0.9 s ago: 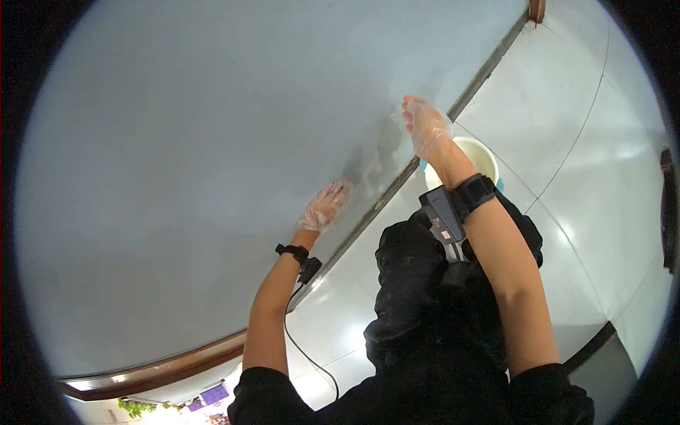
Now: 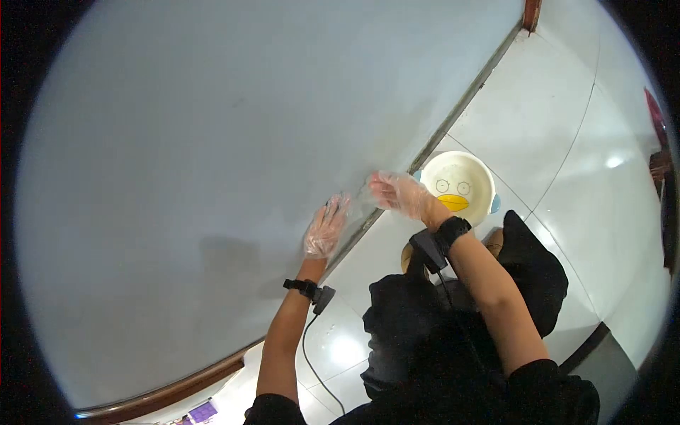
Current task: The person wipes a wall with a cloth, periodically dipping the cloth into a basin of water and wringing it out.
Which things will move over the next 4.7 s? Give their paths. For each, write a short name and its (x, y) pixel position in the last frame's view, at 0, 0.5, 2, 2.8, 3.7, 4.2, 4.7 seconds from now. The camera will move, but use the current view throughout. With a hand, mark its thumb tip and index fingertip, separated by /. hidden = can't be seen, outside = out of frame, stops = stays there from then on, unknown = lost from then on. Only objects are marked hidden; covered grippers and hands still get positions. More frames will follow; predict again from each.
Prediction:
small gray cloth: (335, 207) (394, 142) (384, 159) (425, 159) (399, 146) (445, 86) (356, 156)
left hand: (341, 224)/(346, 206) (404, 160)/(410, 140) (376, 165)/(390, 169) (427, 167)/(421, 148) (389, 163)/(402, 155) (439, 109)/(445, 100) (345, 193)/(358, 173)
right hand: (382, 173)/(373, 180) (416, 145)/(403, 146) (392, 167)/(388, 146) (433, 163)/(425, 164) (491, 173)/(476, 167) (504, 169)/(489, 163) (467, 125)/(448, 124)

